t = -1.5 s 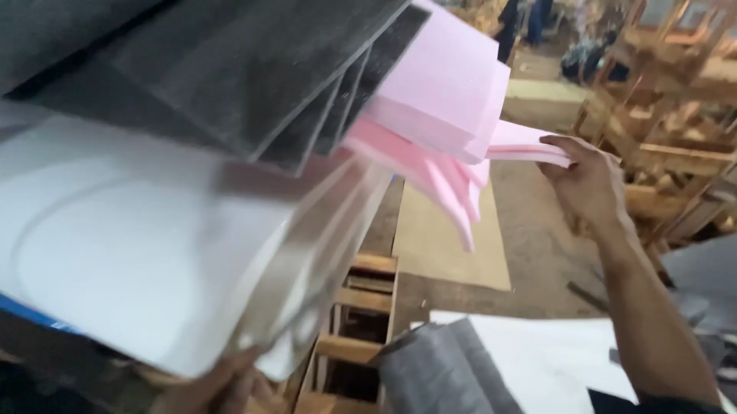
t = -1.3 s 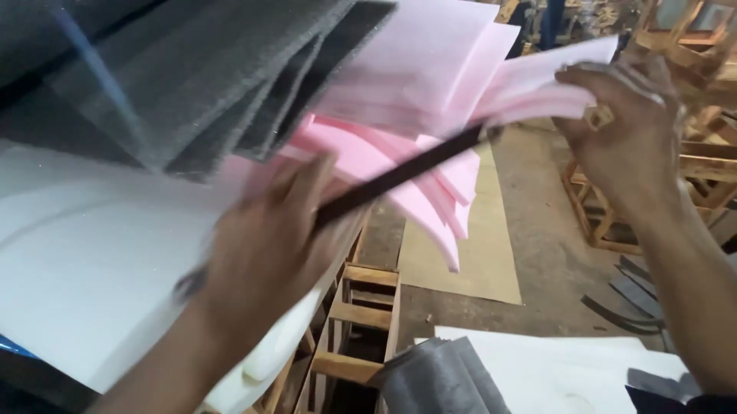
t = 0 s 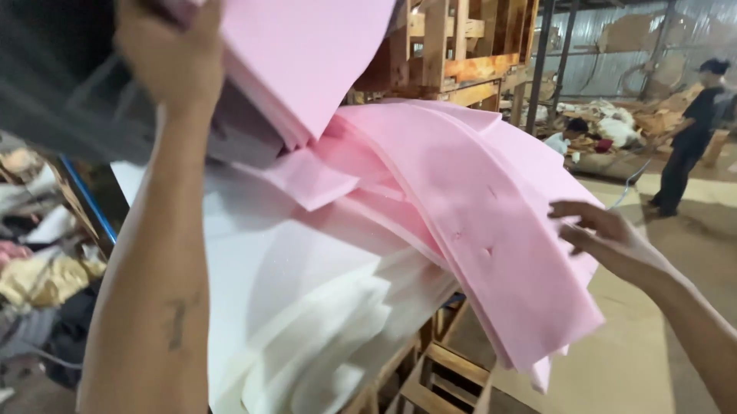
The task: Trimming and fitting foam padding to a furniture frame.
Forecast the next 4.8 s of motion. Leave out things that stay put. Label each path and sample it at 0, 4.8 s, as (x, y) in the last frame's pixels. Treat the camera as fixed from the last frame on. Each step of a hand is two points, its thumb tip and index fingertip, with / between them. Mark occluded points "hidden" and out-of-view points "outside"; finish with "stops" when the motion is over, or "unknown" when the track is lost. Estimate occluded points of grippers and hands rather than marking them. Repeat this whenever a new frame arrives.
stack of pink and dark grey foam sheets: (225, 63) (401, 146)
left hand: (217, 0)/outside outside/(454, 412)

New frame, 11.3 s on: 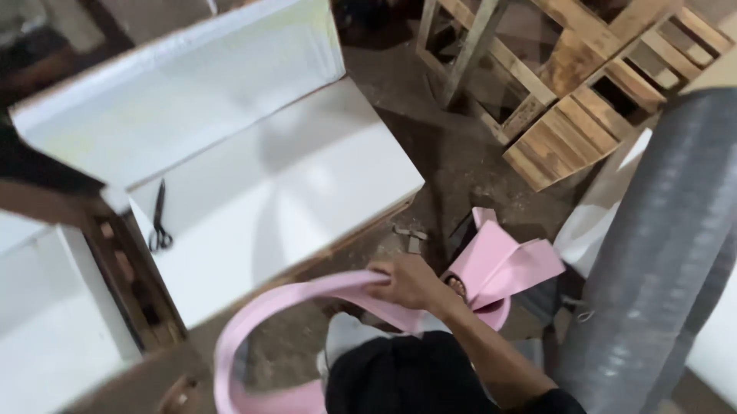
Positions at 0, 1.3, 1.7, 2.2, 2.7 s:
long flat metal blade: hidden (432, 213) (481, 246) (460, 293) (414, 262)
long pink foam strip: (271, 305) (529, 189) (430, 210) (350, 313) (269, 342)
left hand: (196, 398)/(198, 378) (433, 236)/(443, 223) (498, 279)/(497, 265) (423, 323)/(389, 283) (328, 332)/(291, 316)
right hand: (366, 292)/(367, 269) (543, 231)/(557, 193) (469, 260)/(495, 207) (456, 300)/(432, 260) (416, 296)/(413, 253)

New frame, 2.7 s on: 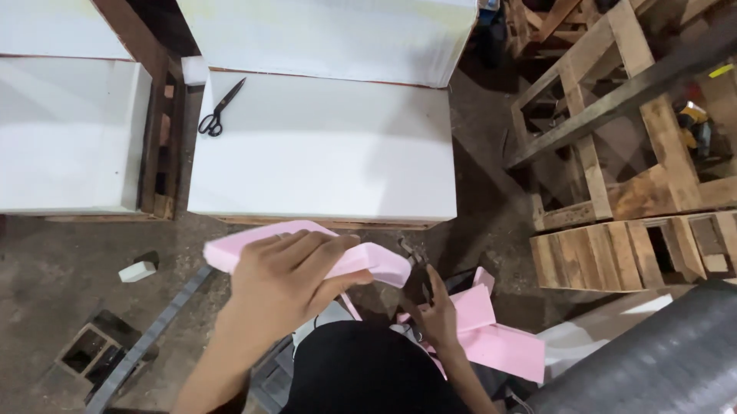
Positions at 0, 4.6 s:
long pink foam strip: (311, 253) (296, 221)
left hand: (366, 286)/(343, 247) (234, 195)/(233, 184)
right hand: (401, 302)/(426, 268) (379, 232)/(391, 234)

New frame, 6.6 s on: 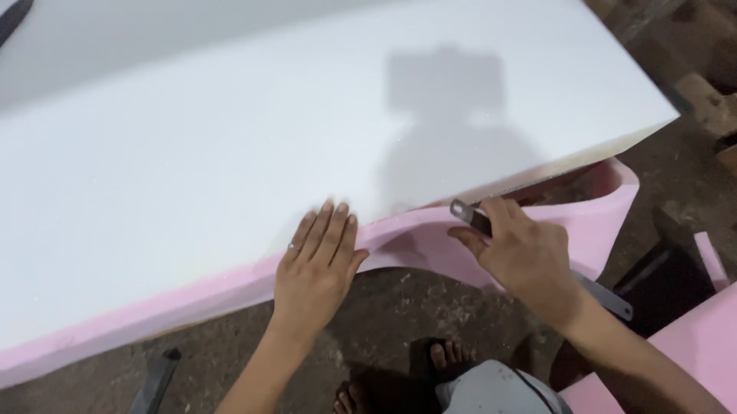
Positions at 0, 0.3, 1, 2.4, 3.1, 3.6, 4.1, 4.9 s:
long flat metal blade: (541, 262) (542, 260) (732, 359) outside (732, 288) outside (726, 230) outside
long pink foam strip: (380, 244) (380, 243) (418, 247) (476, 225) (495, 215) (518, 202) (487, 200) (533, 197)
left hand: (369, 255)/(351, 218) (372, 248)/(361, 224) (431, 244)/(426, 196) (476, 237)/(497, 194) (517, 226)/(542, 185) (548, 223)/(572, 177) (555, 211)/(585, 169) (566, 214)/(601, 164)
right hand: (453, 237)/(493, 224) (455, 237)/(494, 224) (570, 296)/(585, 264) (600, 221)/(630, 217) (614, 237)/(645, 217) (641, 193)/(664, 184) (629, 180)/(659, 164) (685, 212)/(709, 194)

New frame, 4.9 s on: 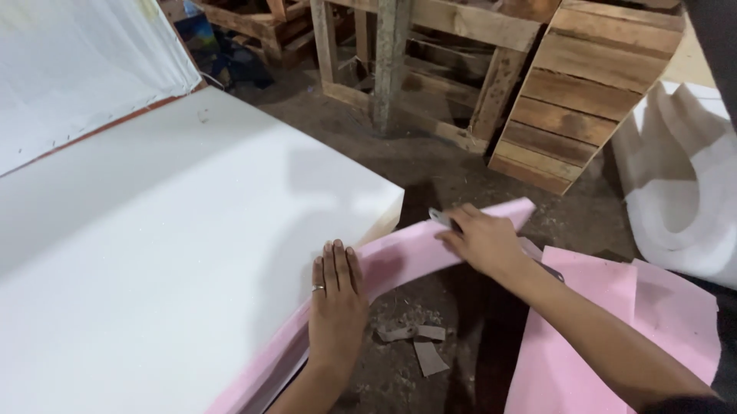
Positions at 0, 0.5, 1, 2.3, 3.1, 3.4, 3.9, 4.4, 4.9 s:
long flat metal blade: (497, 246) (424, 191) (469, 220) hidden hidden hidden hidden hidden hidden
long pink foam strip: (363, 274) (359, 269) (346, 278) outside outside outside outside outside outside
left hand: (360, 299)/(353, 248) (361, 286)/(352, 241) (366, 284)/(354, 241) outside outside outside outside outside outside
right hand: (440, 239)/(447, 216) (415, 210)/(427, 184) (422, 227)/(396, 196) (208, 226)/(187, 214) unknown

